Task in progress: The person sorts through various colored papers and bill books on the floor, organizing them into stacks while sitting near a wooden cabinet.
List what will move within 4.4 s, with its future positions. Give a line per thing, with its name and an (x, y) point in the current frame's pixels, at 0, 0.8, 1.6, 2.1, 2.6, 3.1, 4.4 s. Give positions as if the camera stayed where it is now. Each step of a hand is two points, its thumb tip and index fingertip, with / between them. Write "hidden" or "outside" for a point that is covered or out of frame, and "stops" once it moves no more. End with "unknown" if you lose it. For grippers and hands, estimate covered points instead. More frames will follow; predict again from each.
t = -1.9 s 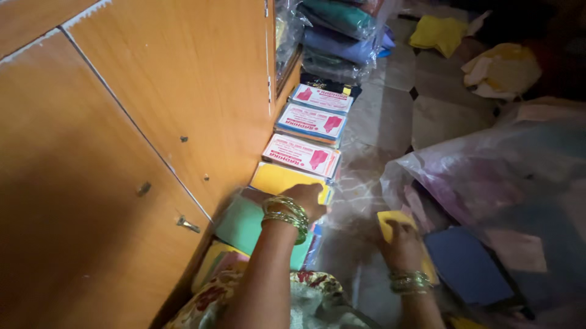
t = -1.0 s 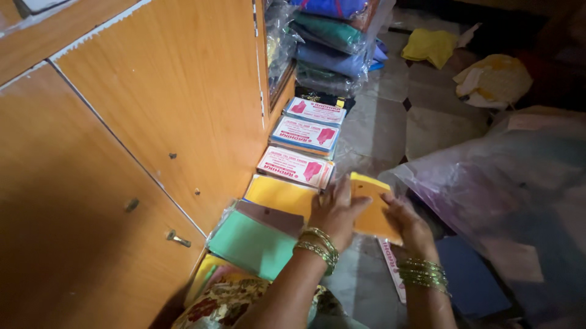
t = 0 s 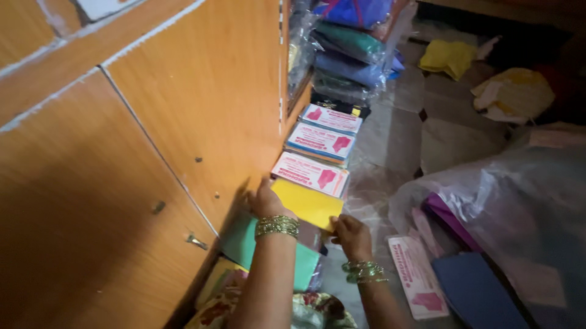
yellow fabric packet: (307, 204) (296, 196) stops
white packet with pink print: (418, 276) (425, 272) (354, 200) (347, 195) (313, 173) stops
blue folded cloth bundle: (478, 291) (478, 291) (478, 291) (478, 291) (478, 291) (494, 299) (408, 296)
left hand: (263, 173)/(264, 175) (283, 173)/(278, 175) (326, 184)/(331, 178) (309, 178)/(310, 173) (291, 183)/(283, 189) (307, 178)/(309, 175) (354, 324)/(345, 315)
right hand: (334, 219)/(336, 221) (382, 242)/(388, 233) (352, 224)/(359, 206) (374, 220)/(372, 218) (343, 187)/(340, 190) (444, 254)/(457, 245) (381, 291)/(391, 265)

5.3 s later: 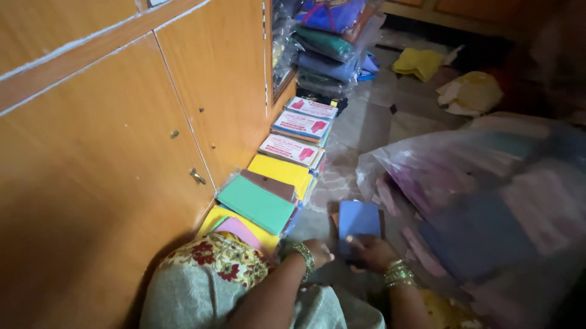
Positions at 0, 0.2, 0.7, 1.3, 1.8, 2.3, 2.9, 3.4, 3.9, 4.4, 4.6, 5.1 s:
blue folded cloth bundle: (359, 228) (359, 231) (354, 234) (339, 222) (343, 222) (257, 197) (245, 201) (282, 202) stops
peach folded cloth: (335, 220) (335, 220) (335, 220) (335, 220) (335, 220) (335, 220) (347, 237) (347, 213) (243, 203) stops
brown packet with pink-printed label: hidden hidden hidden hidden hidden (376, 218) (376, 218) (366, 221) (357, 224) (349, 227) (343, 184) (270, 164)
left hand: (334, 257)/(327, 254) (338, 248)/(332, 247) (338, 231)/(328, 221) (328, 203)/(330, 199) (330, 199)/(331, 197) (236, 195)/(228, 189) (288, 195)/(277, 183) (309, 166)/(312, 158) (282, 149)/(284, 149) (249, 158)/(253, 159) (250, 154)/(248, 157) (253, 154)/(247, 159)
right hand: (357, 261)/(353, 236) (366, 231)/(378, 214) (361, 224)/(369, 217) (365, 212)/(356, 219) (369, 203)/(354, 202) (287, 192)/(289, 183) (349, 236)/(352, 223) (353, 210)/(345, 206) (355, 213)/(364, 205) (359, 223)/(373, 221) (352, 180)/(359, 184) (274, 152)/(274, 150)

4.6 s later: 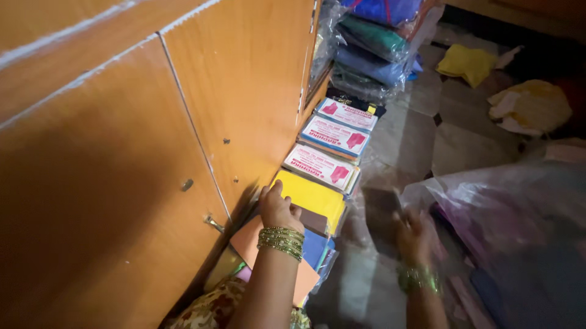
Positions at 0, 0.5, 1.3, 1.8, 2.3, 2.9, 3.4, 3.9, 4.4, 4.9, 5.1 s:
brown packet with pink-printed label: (383, 219) (300, 191) (316, 164) (320, 159) stops
blue and peach cloth bundle: hidden hidden hidden hidden hidden (487, 276) (409, 266) (437, 294) (348, 311) stops
stack of wrapped fabric packets: hidden hidden hidden hidden hidden hidden hidden hidden hidden (457, 218) (464, 236)
left hand: (278, 181)/(274, 180) (282, 180)/(272, 180) (281, 184)/(270, 182) (281, 180)/(274, 177) (314, 188)/(315, 181) (332, 224)/(330, 217) (352, 215)/(348, 210) (435, 306)/(426, 291) (430, 249)/(423, 237) (415, 231)/(409, 220) (416, 230)/(409, 221)
right hand: (395, 216)/(402, 222) (305, 173)/(304, 169) (307, 177)/(312, 175) (309, 168)/(308, 168) (446, 246)/(445, 232) (515, 283)/(526, 273) (445, 275)/(463, 260) (472, 328)/(485, 307) (437, 265)/(439, 253) (482, 201)/(495, 189) (506, 199)/(519, 191)

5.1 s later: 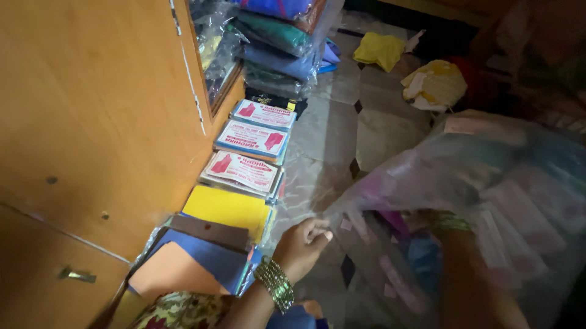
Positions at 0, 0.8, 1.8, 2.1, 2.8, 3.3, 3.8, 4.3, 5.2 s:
stack of wrapped fabric packets: (394, 222) (388, 215) (343, 274) (320, 296) (301, 301) stops
orange-red fabric packet: hidden hidden hidden hidden (359, 274) (348, 252) (281, 195) (213, 205) (195, 220)
yellow fabric packet: hidden hidden hidden hidden (330, 292) (330, 292) (330, 292) (330, 292) (283, 307)
left hand: (329, 236)/(326, 225) (336, 236)/(333, 227) (311, 231)/(310, 225) (304, 229)/(304, 223) (331, 249)/(330, 238) (346, 258)/(338, 235) (233, 176)/(232, 167) (260, 180)/(261, 174) (295, 229)/(295, 218)
right hand: (423, 180)/(433, 170) (414, 174)/(422, 170) (356, 267)/(360, 242) (314, 300)/(338, 246) (386, 262)/(374, 254) (356, 262)/(353, 254) (314, 212)/(314, 198) (269, 187)/(260, 189) (321, 255)/(319, 246)

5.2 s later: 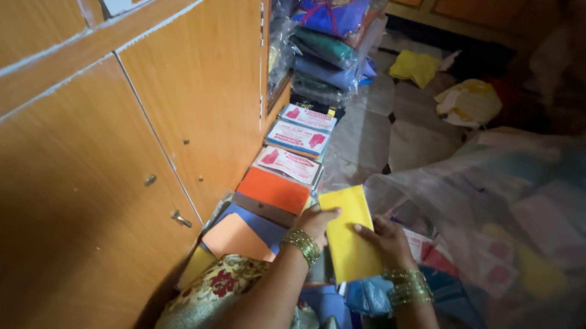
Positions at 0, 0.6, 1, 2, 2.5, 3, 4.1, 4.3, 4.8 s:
yellow fabric packet: (350, 233) (272, 167) (260, 165) (260, 165) (260, 165) hidden hidden hidden hidden
light blue fabric packet: (369, 295) (369, 295) (369, 295) (324, 192) (287, 174) (271, 178) (271, 178) (271, 178) hidden
royal blue fabric packet: hidden hidden hidden (349, 254) (349, 254) (350, 266) (353, 199) (352, 187) (275, 183)
left hand: (337, 206)/(335, 199) (321, 177)/(309, 172) (328, 181)/(326, 174) (307, 181)/(313, 180) (280, 171)/(257, 172) (319, 180)/(319, 177) (336, 202)/(352, 192) (329, 178)/(299, 149) (273, 181)/(249, 189)
right hand: (358, 229)/(356, 223) (317, 188)/(315, 188) (324, 202)/(324, 192) (351, 226)/(369, 215) (306, 197)/(311, 194) (348, 229)/(356, 212) (394, 215)/(378, 209) (363, 209)/(371, 193) (292, 188)/(311, 171)

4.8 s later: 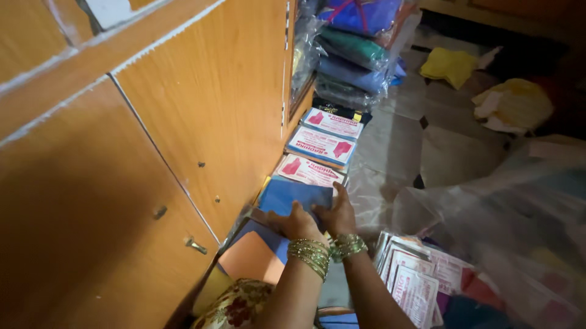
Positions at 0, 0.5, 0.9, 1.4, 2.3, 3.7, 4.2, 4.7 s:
white packet with pink print: (414, 296) (405, 317) (414, 319) (369, 227) (328, 175) (314, 182) stops
white packet with pink print: hidden hidden hidden (407, 290) (407, 290) (419, 321) (401, 265) (326, 169)
left hand: (294, 201)/(268, 209) (363, 220)/(362, 211) (388, 254)/(382, 245) (359, 212)/(363, 215) (319, 192)/(301, 193) (370, 231)/(367, 225) (371, 229)/(371, 223) (309, 193)/(290, 194)
right hand: (315, 207)/(336, 187) (412, 277)/(430, 263) (426, 301)/(445, 295) (397, 247)/(399, 236) (356, 187)/(358, 187) (409, 292)/(427, 286) (402, 262)/(403, 249) (363, 198)/(362, 201)

